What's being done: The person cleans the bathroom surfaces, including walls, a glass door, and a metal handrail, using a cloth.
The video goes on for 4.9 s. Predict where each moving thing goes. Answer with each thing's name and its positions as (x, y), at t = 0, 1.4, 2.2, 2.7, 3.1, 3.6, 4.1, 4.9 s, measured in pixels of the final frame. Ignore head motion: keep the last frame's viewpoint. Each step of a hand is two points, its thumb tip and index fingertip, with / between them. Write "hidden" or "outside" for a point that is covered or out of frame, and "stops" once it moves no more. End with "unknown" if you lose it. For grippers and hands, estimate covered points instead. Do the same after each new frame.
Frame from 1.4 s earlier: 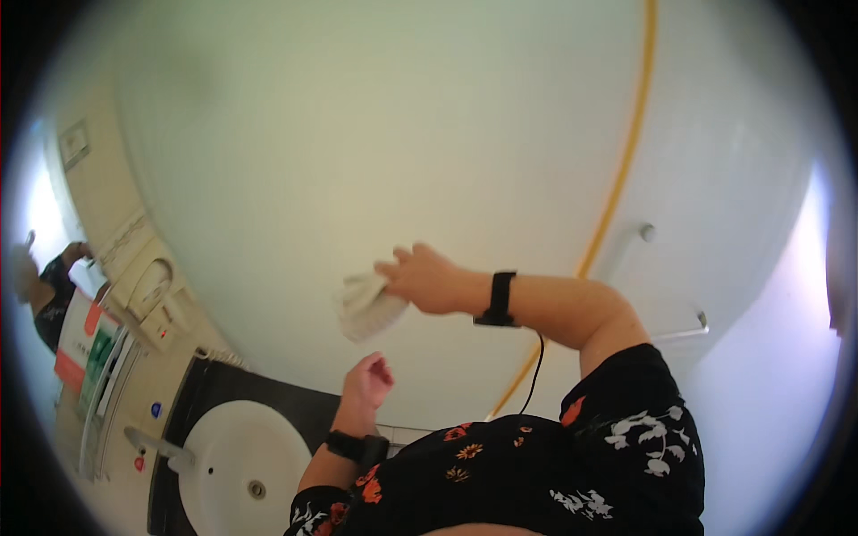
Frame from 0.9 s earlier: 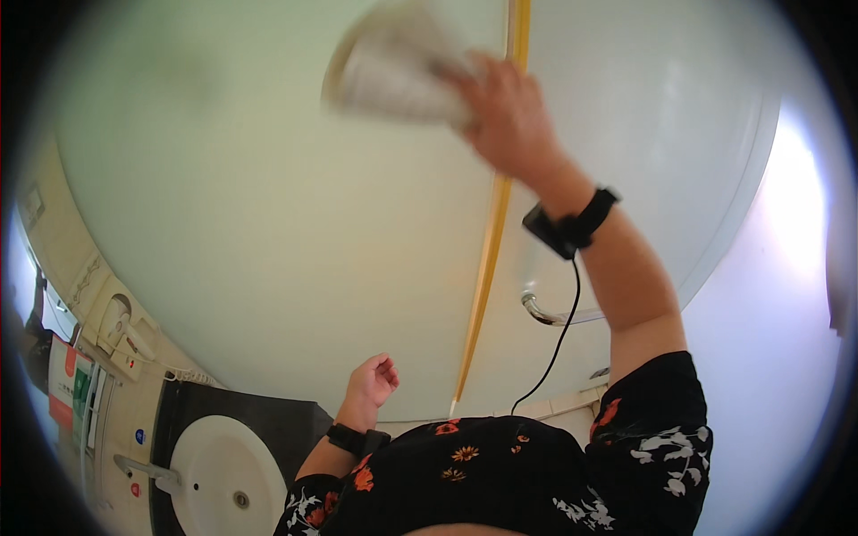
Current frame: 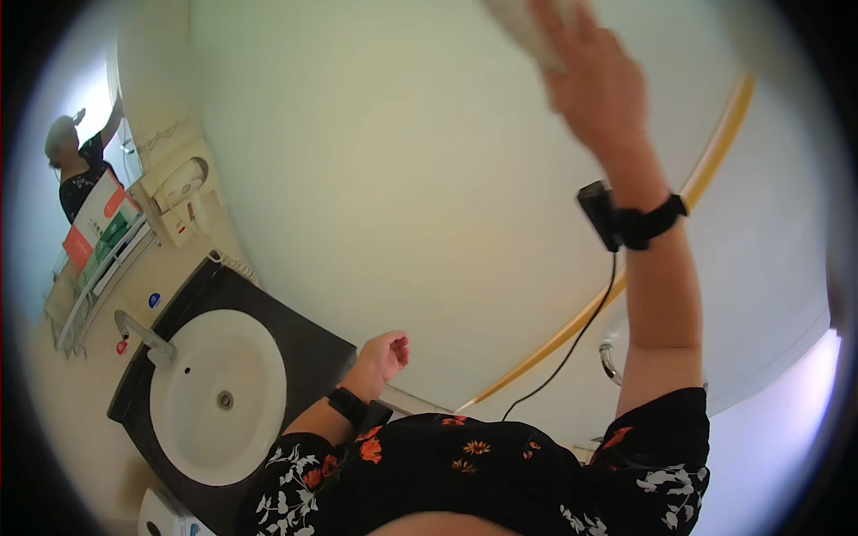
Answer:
white cleaning cloth: (531, 24) (287, 269) (290, 86) (430, 305) (670, 144) (488, 344) (515, 339) (600, 76)
left hand: (403, 334)/(402, 338) (279, 378)/(280, 380) (352, 355)/(353, 361) (392, 388)/(393, 392) (452, 400)/(451, 405) (434, 385)/(435, 390) (499, 327)/(518, 329) (591, 113)/(585, 61)
right hand: (571, 61)/(555, 4) (299, 274)/(302, 269) (334, 98)/(319, 77) (470, 299)/(461, 298) (678, 133)/(685, 85) (519, 354)/(514, 341) (532, 352)/(507, 330) (534, 445)/(528, 445)

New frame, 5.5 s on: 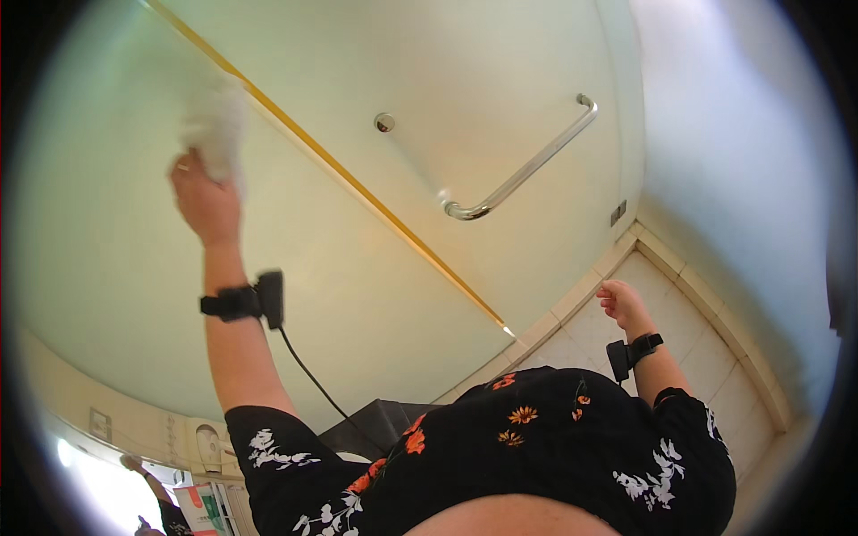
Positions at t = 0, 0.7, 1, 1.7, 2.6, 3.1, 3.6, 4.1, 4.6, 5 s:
white cleaning cloth: (217, 127) (390, 213) (130, 155) (169, 218) (191, 246) (267, 290) (231, 244) (154, 218) (118, 207) (337, 217)
left hand: (223, 164)/(203, 141) (359, 217)/(379, 193) (146, 171)/(124, 148) (175, 244)/(157, 234) (202, 258)/(183, 248) (240, 308)/(232, 289) (220, 272)/(200, 246) (172, 246)/(142, 233) (137, 217)/(118, 208) (322, 231)/(334, 205)
right hand: (603, 284)/(601, 287) (625, 275)/(623, 278) (618, 277)/(617, 281) (482, 239)/(484, 248) (480, 258)/(483, 266) (487, 276)/(491, 282) (490, 282)/(492, 287) (496, 286)/(498, 291) (505, 288)/(507, 293) (505, 292)/(507, 298)

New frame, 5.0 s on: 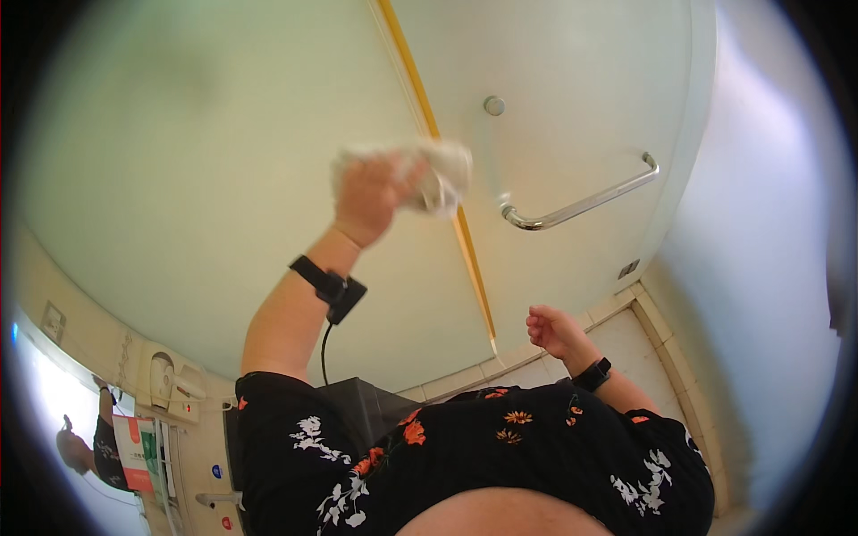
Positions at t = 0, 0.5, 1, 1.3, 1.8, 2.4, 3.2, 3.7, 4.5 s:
white cleaning cloth: (416, 177) (212, 211) (361, 252) (208, 207) (334, 195) (194, 292) (239, 325) (188, 237) (447, 273)
left hand: (392, 184)/(419, 164) (200, 244)/(192, 230) (338, 251)/(353, 234) (192, 235)/(179, 220) (316, 210)/(322, 183) (219, 291)/(211, 294) (259, 319)/(248, 324) (220, 228)/(196, 238) (423, 263)/(440, 247)
right hand: (535, 309)/(536, 314) (542, 316)/(542, 322) (517, 315)/(518, 320) (521, 320)/(522, 325) (510, 319)/(510, 323) (522, 324)/(523, 330) (539, 332)/(539, 335) (535, 339)/(534, 344) (581, 330)/(579, 333)

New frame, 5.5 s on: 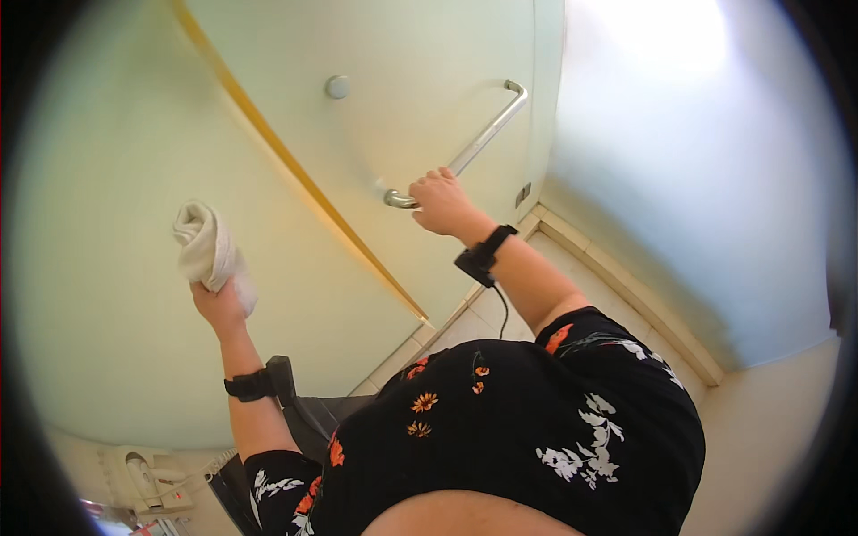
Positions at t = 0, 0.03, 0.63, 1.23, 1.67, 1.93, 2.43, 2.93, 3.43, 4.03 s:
white cleaning cloth: (212, 252) (216, 249) (225, 240) (228, 258) (190, 275) (187, 293) (191, 303) (199, 302) stops
frosted glass door with metal handle: (442, 123) (447, 124) (625, 154) (631, 161) (618, 153) (604, 151) (613, 140) (597, 169) (589, 169) (603, 182)
left hand: (224, 267)/(204, 258) (227, 266)/(207, 257) (239, 259)/(222, 241) (239, 270)/(208, 261) (201, 280)/(184, 283) (193, 289)/(185, 286) (199, 301)/(192, 304) (204, 296)/(193, 298) stops
right hand: (418, 209)/(417, 202) (423, 213)/(424, 206) (663, 258)/(661, 243) (736, 248)/(748, 259) (756, 245)/(764, 252) (765, 235)/(769, 241) (774, 225)/(777, 230) (755, 194)/(775, 219) (756, 193)/(754, 224) (762, 201)/(760, 219)

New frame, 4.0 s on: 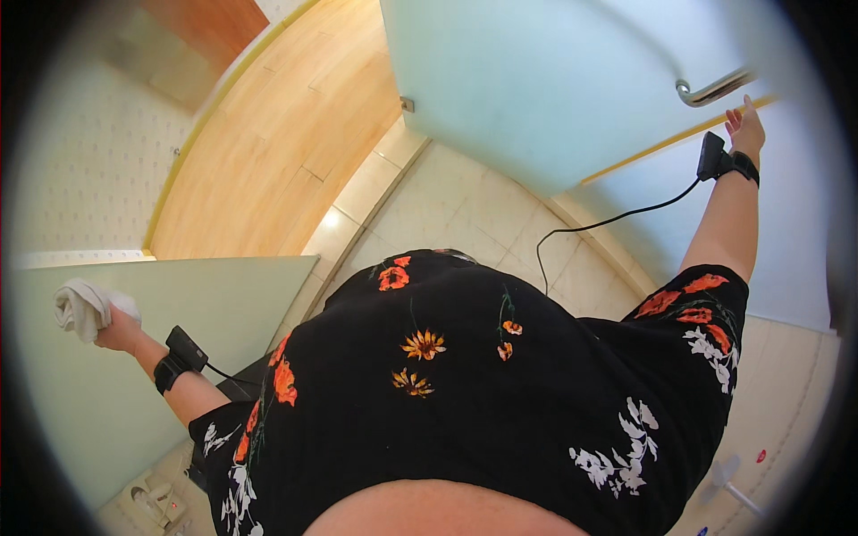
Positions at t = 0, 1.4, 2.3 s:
white cleaning cloth: (88, 310) (110, 359) (107, 367)
frosted glass door with metal handle: (563, 60) outside outside
left hand: (98, 297)/(91, 309) (117, 338)/(107, 351) (108, 338)/(102, 361)
right hand: (741, 92)/(736, 106) (455, 100)/(462, 85) (310, 72)/(309, 67)

